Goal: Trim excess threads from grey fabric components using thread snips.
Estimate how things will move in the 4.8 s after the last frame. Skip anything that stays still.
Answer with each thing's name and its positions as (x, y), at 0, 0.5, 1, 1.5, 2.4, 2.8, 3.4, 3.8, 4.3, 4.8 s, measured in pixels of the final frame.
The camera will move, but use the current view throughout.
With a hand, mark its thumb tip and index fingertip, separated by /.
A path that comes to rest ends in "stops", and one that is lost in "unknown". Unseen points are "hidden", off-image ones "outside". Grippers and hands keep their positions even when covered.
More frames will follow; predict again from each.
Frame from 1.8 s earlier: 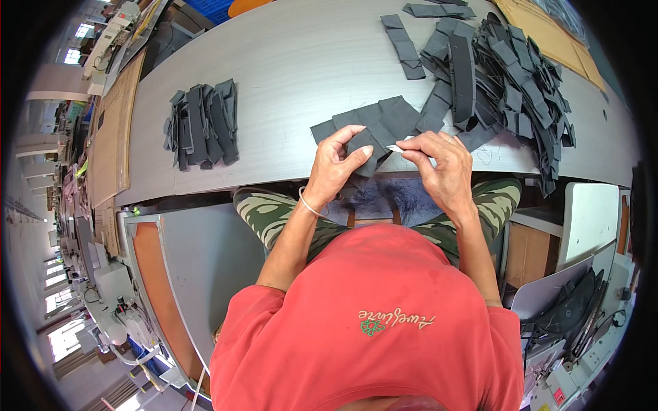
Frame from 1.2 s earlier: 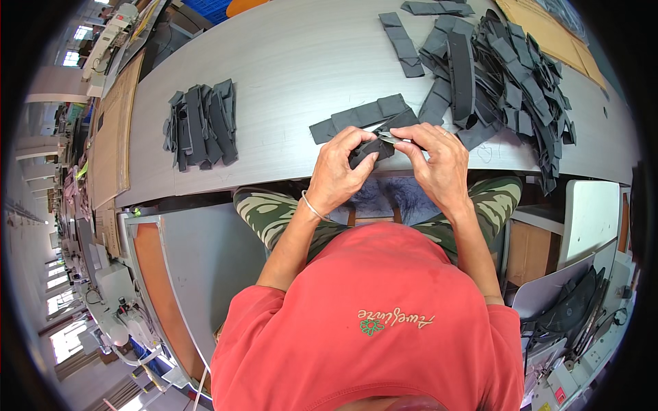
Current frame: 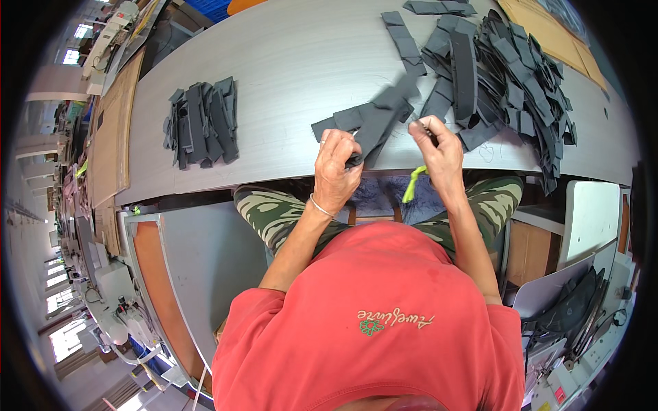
grey fabric strap: (380, 118) (372, 122) (383, 133) (380, 148) (380, 148) (381, 150) (377, 154) (373, 153) (369, 175) (379, 171)
thread snips with yellow ribbon: (429, 134) (394, 151) (413, 153) (405, 158) (403, 159) (393, 150) (397, 141) (380, 169) (388, 170) (419, 123)
left hand: (356, 158)/(354, 150) (357, 161)/(353, 157) (354, 163)/(352, 162) (357, 164)/(355, 164) (358, 165)/(355, 164) (366, 166)/(359, 170) (362, 172)/(359, 176) (352, 181)/(346, 186) (360, 193)/(355, 197) (353, 187)/(353, 193)
right hand: (410, 126)/(414, 134) (395, 157)/(391, 144) (405, 160)/(397, 146) (402, 164)/(393, 152) (400, 163)/(393, 153) (389, 153)/(387, 143) (392, 143)/(387, 133) (376, 172)/(373, 159) (372, 172)/(372, 150) (399, 127)/(395, 134)

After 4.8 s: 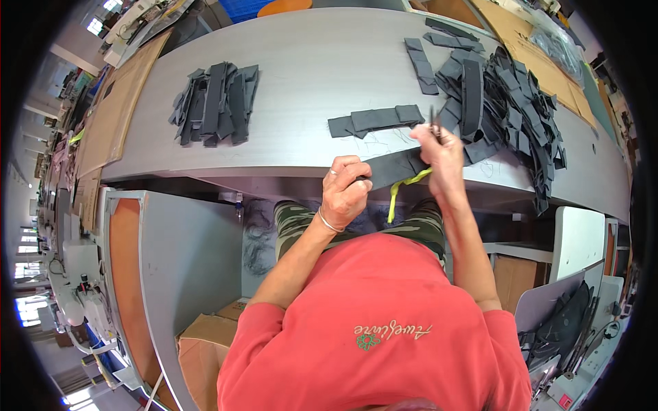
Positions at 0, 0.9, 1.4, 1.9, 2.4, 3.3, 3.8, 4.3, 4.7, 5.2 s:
grey fabric strap: (393, 167) (380, 140) (390, 146) (401, 148) (405, 143) (384, 143) (381, 140) stops
thread snips with yellow ribbon: (435, 125) (397, 183) (408, 165) (426, 160) (431, 145) (416, 170) (408, 180) (405, 181) (406, 183) (417, 181)
left hand: (364, 183)/(366, 185) (357, 157)/(373, 157) (389, 165)/(383, 164) (384, 160)/(380, 167) (412, 190)/(409, 164) (380, 157)/(375, 159) (385, 158)/(371, 164) (385, 161)/(371, 166) (386, 161)/(373, 166) (376, 156)/(377, 147)
right hand: (416, 127)/(412, 134) (394, 188)/(385, 172) (393, 167)/(397, 163) (414, 161)/(415, 154) (420, 144)/(412, 141) (401, 170)/(398, 157) (405, 184)/(407, 174) (403, 186)/(406, 178) (403, 188)/(406, 180) (413, 184)/(415, 176)

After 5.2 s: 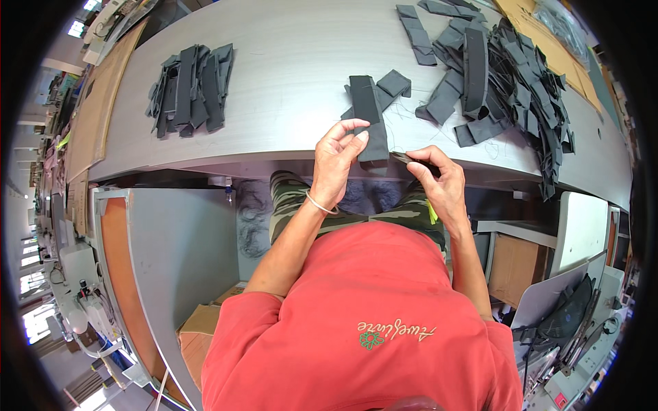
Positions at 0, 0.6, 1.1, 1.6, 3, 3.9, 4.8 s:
grey fabric strap: (368, 119) (368, 117) (410, 112) (367, 190) (361, 190) (361, 191) (365, 186)
thread snips with yellow ribbon: (414, 162) (408, 161) (466, 165) (425, 145) (416, 149) (427, 143) (400, 157)
left hand: (366, 136)/(367, 124) (366, 136)/(367, 126) (410, 126)/(400, 91) (384, 146)/(389, 141) (374, 141)/(381, 140) (374, 145)/(381, 143) (365, 129)/(381, 123)
right hand: (409, 166)/(411, 157) (406, 164)/(408, 158) (440, 150)/(439, 135) (408, 150)/(408, 135) (417, 154)/(415, 143) (413, 145)/(416, 131) (391, 155)/(391, 136)

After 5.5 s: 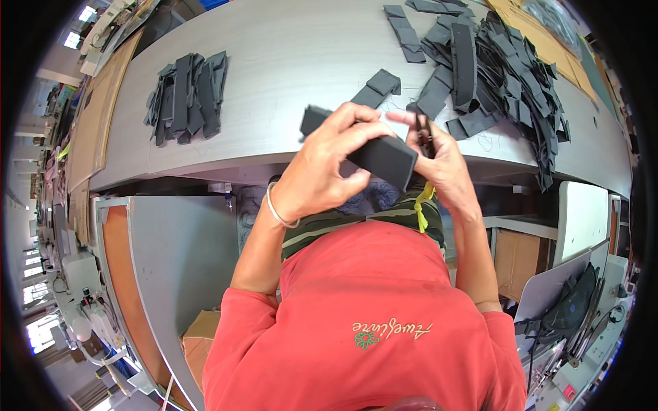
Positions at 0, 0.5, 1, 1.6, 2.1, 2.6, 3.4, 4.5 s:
grey fabric strap: (370, 149) (367, 114) (344, 121) (345, 127) (337, 121) (340, 120) (339, 129) (339, 123)
thread snips with yellow ribbon: (424, 136) (405, 152) (396, 159) (399, 154) (408, 146) (402, 144) (379, 146) (370, 138)
left hand: (362, 175)/(388, 140) (342, 120)/(351, 110) (357, 121)/(346, 115) (335, 119)/(338, 122) (342, 133)/(344, 110) (365, 151)/(356, 113) (358, 151)/(348, 127) (363, 142)/(352, 122)
right hand: (394, 148)/(390, 122) (396, 159)/(392, 146) (394, 162)/(389, 143) (396, 159)/(391, 139) (396, 151)/(397, 126) (399, 147)/(396, 137) (389, 150)/(384, 137) (378, 136)/(376, 134)

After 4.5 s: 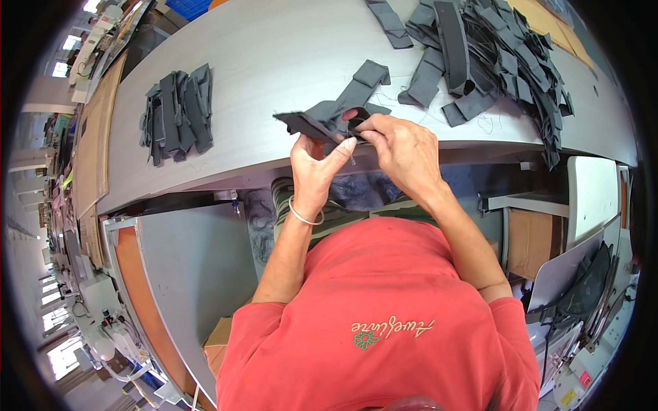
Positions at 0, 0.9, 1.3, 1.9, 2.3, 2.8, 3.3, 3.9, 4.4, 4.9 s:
grey fabric strap: (327, 123) (356, 152) (357, 156) (362, 167) (363, 175) (351, 169) (354, 154) (360, 155) (366, 158) (348, 155)
thread snips with yellow ribbon: (362, 135) (384, 126) (384, 128) (403, 111) (382, 116) (404, 129) (376, 166) (371, 149) (390, 144) (391, 147)
left hand: (354, 141)/(341, 120) (352, 140)/(360, 132) (354, 142)/(361, 134) (367, 159)/(351, 117) (366, 163)/(355, 117) (338, 136)/(350, 131) (350, 150)/(342, 115) (365, 158)/(357, 116) (361, 164)/(366, 128) (355, 152)/(348, 121)
right hand: (370, 132)/(368, 129) (389, 130)/(387, 118) (391, 132)/(387, 124) (400, 112)/(396, 100) (394, 117)/(385, 104) (402, 132)/(395, 122) (382, 166)/(376, 159) (378, 150)/(374, 143) (384, 148)/(376, 142) (394, 148)/(388, 139)

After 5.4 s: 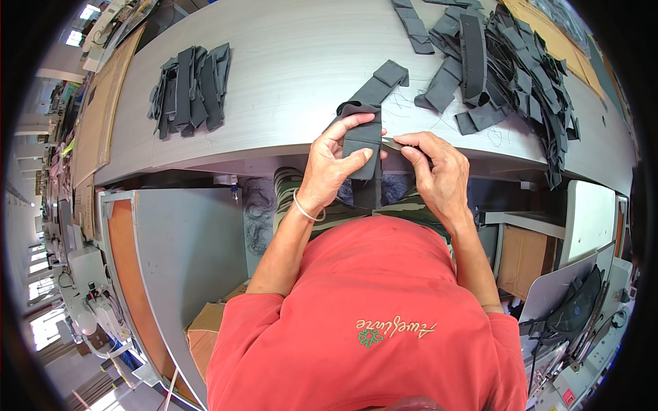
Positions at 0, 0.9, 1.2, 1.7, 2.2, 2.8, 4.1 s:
grey fabric strap: (372, 149) (391, 150) (371, 153) (376, 160) (380, 164) (372, 147) (388, 157)
thread snips with yellow ribbon: (403, 147) (434, 109) (401, 166) (408, 147) (398, 147) (409, 141) (445, 145)
right hand: (406, 147)/(402, 141) (409, 111)/(411, 115) (398, 166)/(381, 148) (404, 157)/(403, 132) (403, 149)/(398, 138) (404, 146)/(406, 132) (431, 145)/(433, 125)

